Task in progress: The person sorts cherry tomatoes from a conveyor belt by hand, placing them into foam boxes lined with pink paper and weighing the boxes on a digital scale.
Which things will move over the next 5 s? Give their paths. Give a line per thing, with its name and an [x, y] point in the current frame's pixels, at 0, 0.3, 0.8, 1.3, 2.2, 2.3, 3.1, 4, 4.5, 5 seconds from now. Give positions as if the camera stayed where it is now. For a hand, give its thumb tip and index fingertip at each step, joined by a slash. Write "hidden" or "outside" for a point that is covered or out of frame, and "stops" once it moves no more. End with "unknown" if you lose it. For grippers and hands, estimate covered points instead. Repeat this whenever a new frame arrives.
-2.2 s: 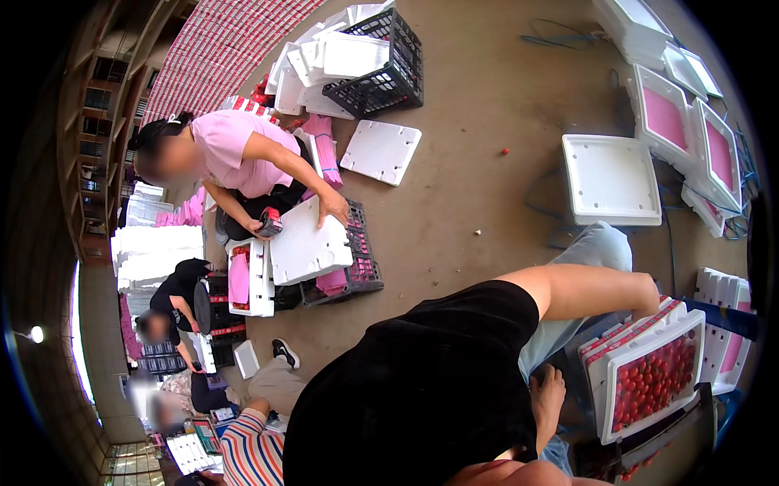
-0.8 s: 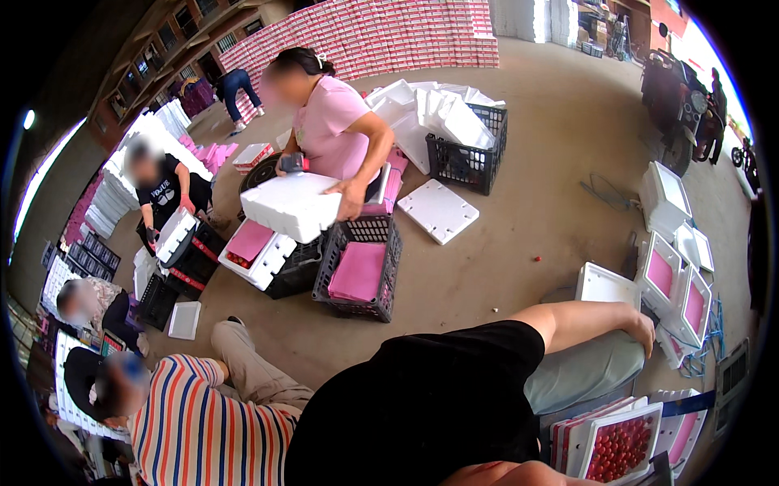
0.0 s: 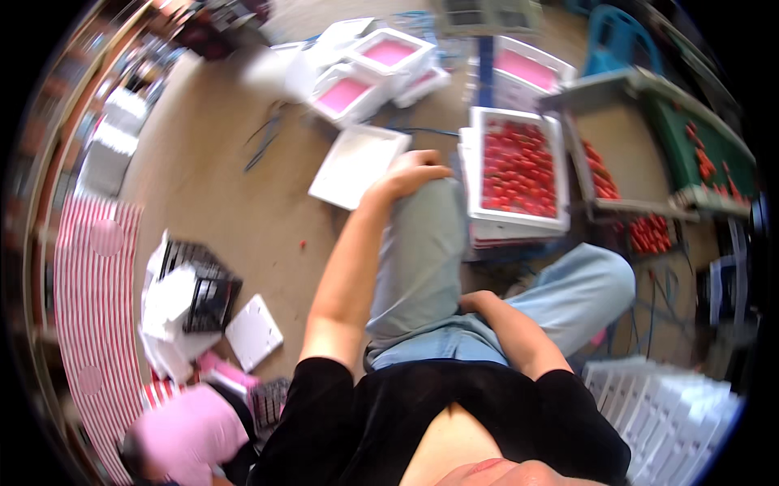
metal chute gate flap: [575, 164] [575, 164] [575, 164] [575, 164] [566, 159] [565, 158] [562, 168] [581, 140] [567, 133] [567, 133]
left hand: [450, 175]/[440, 176] [453, 165]/[445, 166] [546, 147]/[545, 131] [554, 101]/[556, 84] [528, 132]/[523, 114] [528, 132]/[522, 115] [526, 130]/[523, 115] [566, 95]/[566, 81] [516, 106]/[518, 95] [525, 108]/[527, 100]
right hand: [451, 323]/[446, 312] [459, 325]/[456, 312] [555, 231]/[552, 206] [602, 212]/[619, 199] [560, 208]/[571, 173] [552, 198]/[559, 167] [555, 164]/[556, 153] [510, 181]/[529, 159] [512, 190]/[511, 188] [538, 160]/[543, 159]

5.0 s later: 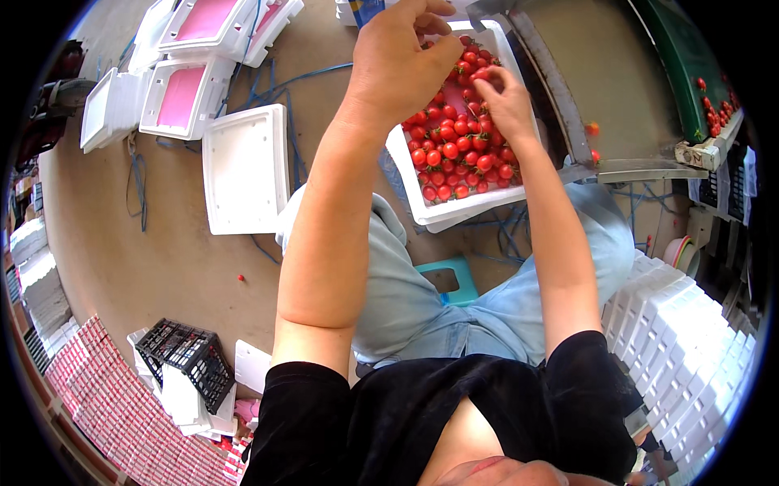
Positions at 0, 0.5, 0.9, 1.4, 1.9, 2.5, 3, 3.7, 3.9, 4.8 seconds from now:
left hand: [450, 35]/[447, 13] [462, 48]/[458, 26] [478, 57]/[468, 33] [454, 49]/[440, 23] [456, 53]/[443, 27] [457, 61]/[446, 35] [452, 65]/[441, 40] [452, 71]/[437, 49] [461, 81]/[445, 51] [432, 73]/[408, 45]
right hand: [474, 80]/[479, 74] [442, 162]/[453, 148] [448, 115]/[456, 106] [502, 123]/[503, 102] [438, 153]/[436, 128] [461, 130]/[450, 119] [417, 123]/[408, 109] [479, 188]/[478, 182] [463, 187]/[464, 183] [458, 167]/[460, 150]

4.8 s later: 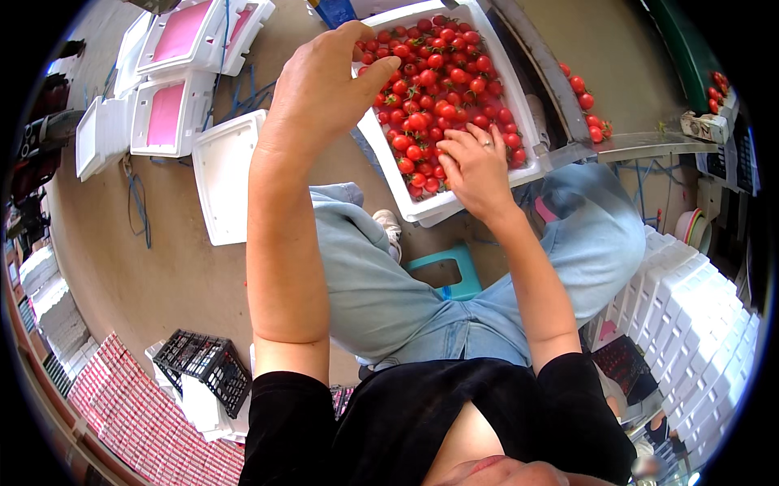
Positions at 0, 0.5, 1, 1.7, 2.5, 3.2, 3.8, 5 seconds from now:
small handful of cherry tomatoes: hidden hidden [430, 57] [507, 165] hidden hidden hidden hidden
left hand: [394, 61]/[366, 34] [392, 62]/[362, 37] [404, 62]/[376, 36] [389, 65]/[362, 39] [379, 83]/[355, 52] [382, 99]/[359, 63] [391, 106]/[369, 66] [391, 109]/[369, 66]
right hand: [446, 157]/[446, 138] [422, 115]/[422, 83] [413, 71]/[412, 68] [514, 140]/[505, 158] [489, 214]/[489, 204] [396, 148]/[399, 114] [447, 149]/[443, 141] [431, 187]/[430, 165]

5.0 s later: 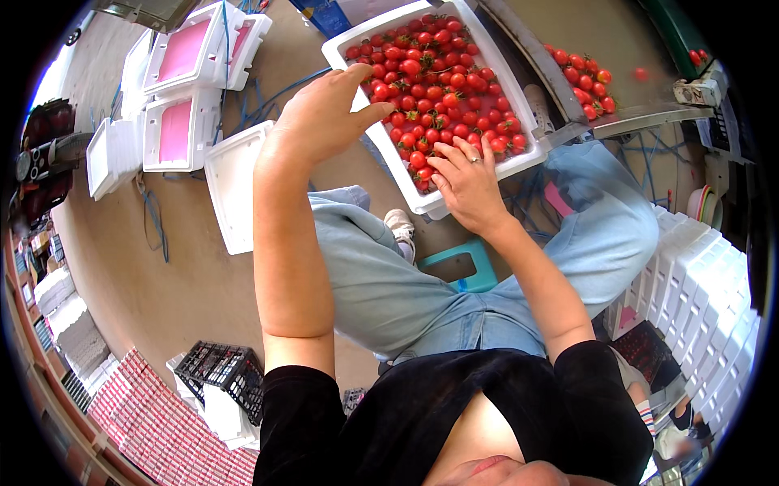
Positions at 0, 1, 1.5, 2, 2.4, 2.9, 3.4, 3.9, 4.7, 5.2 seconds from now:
large handful of cherry tomatoes: [584, 83] [584, 83] [540, 56] [552, 52] [554, 51] [573, 55] hidden hidden hidden hidden
handful of cherry tomatoes: hidden hidden hidden hidden hidden hidden hidden [572, 102] [535, 58] [504, 28]
left hand: [389, 106]/[365, 68] [466, 65]/[460, 27] [527, 9]/outside [566, 18]/[542, 9] [579, 21]/[556, 12] [577, 13]/[562, 14] [375, 37]/[372, 36] [408, 28]/[402, 22] outside [514, 9]/outside
right hand: [437, 179]/[434, 159] [594, 122]/[604, 68] [562, 84]/[561, 42] [577, 25]/[566, 18] [584, 27]/[575, 17] [604, 36]/[587, 25] [513, 66]/[499, 59] [584, 94]/[594, 67] [552, 73]/[554, 67] [523, 16]/[521, 15]

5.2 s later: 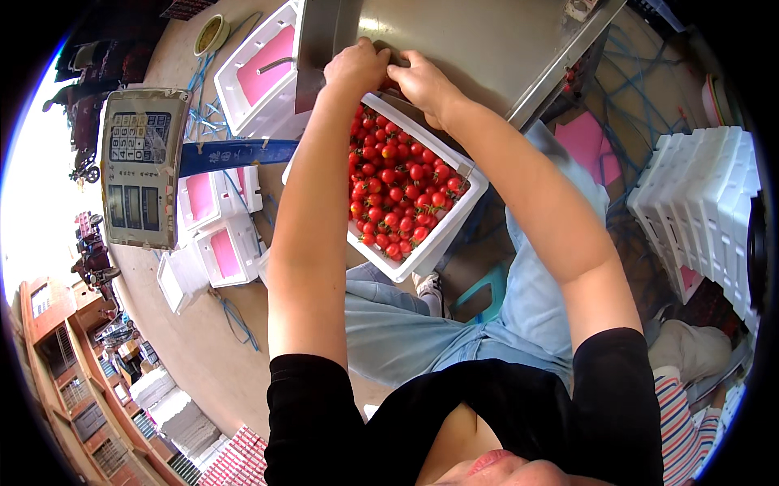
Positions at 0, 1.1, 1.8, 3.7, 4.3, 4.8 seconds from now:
handful of cherry tomatoes: hidden hidden [388, 80] [366, 86] hidden hidden
left hand: [386, 55]/[367, 52] [375, 192]/[372, 182] [431, 215]/[417, 172] [366, 62]/[360, 60] [295, 158]/[294, 147] [302, 157]/[297, 144]
right hand: [385, 66]/[395, 57] [389, 67]/[382, 65] [423, 61]/[425, 46] [361, 73]/[352, 70] [390, 65]/[383, 59] [372, 78]/[347, 59]

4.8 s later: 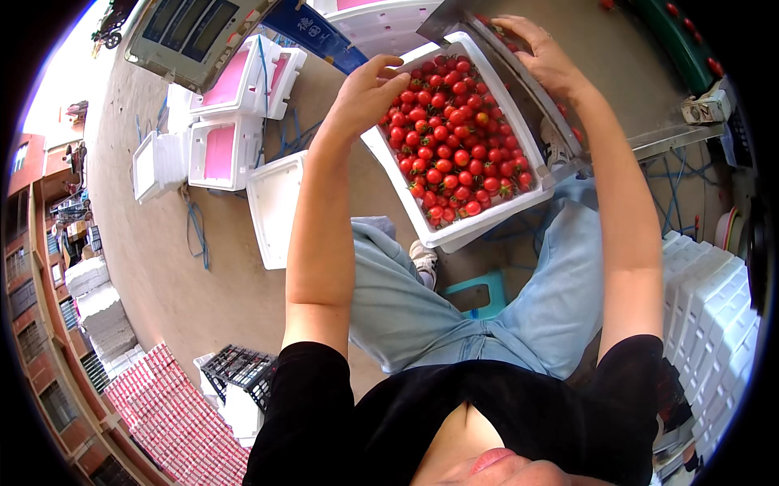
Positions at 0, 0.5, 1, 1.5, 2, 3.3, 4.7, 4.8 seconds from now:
small handful of cherry tomatoes: hidden [552, 83] [587, 129] [587, 129] [521, 76] hidden hidden hidden
left hand: [408, 76]/[401, 64] [413, 77]/[399, 63] [407, 89]/[395, 72] [399, 100]/[385, 82] [398, 96]/[384, 79] [390, 107]/[376, 86] [391, 122]/[384, 87] [395, 122]/[388, 90]
right hand: [508, 52]/[495, 23] [549, 98]/[529, 67] [597, 143]/[588, 136] [599, 148]/[591, 140] [519, 101]/[512, 94] [462, 169]/[459, 144] [544, 75]/[560, 77] [532, 55]/[551, 52]

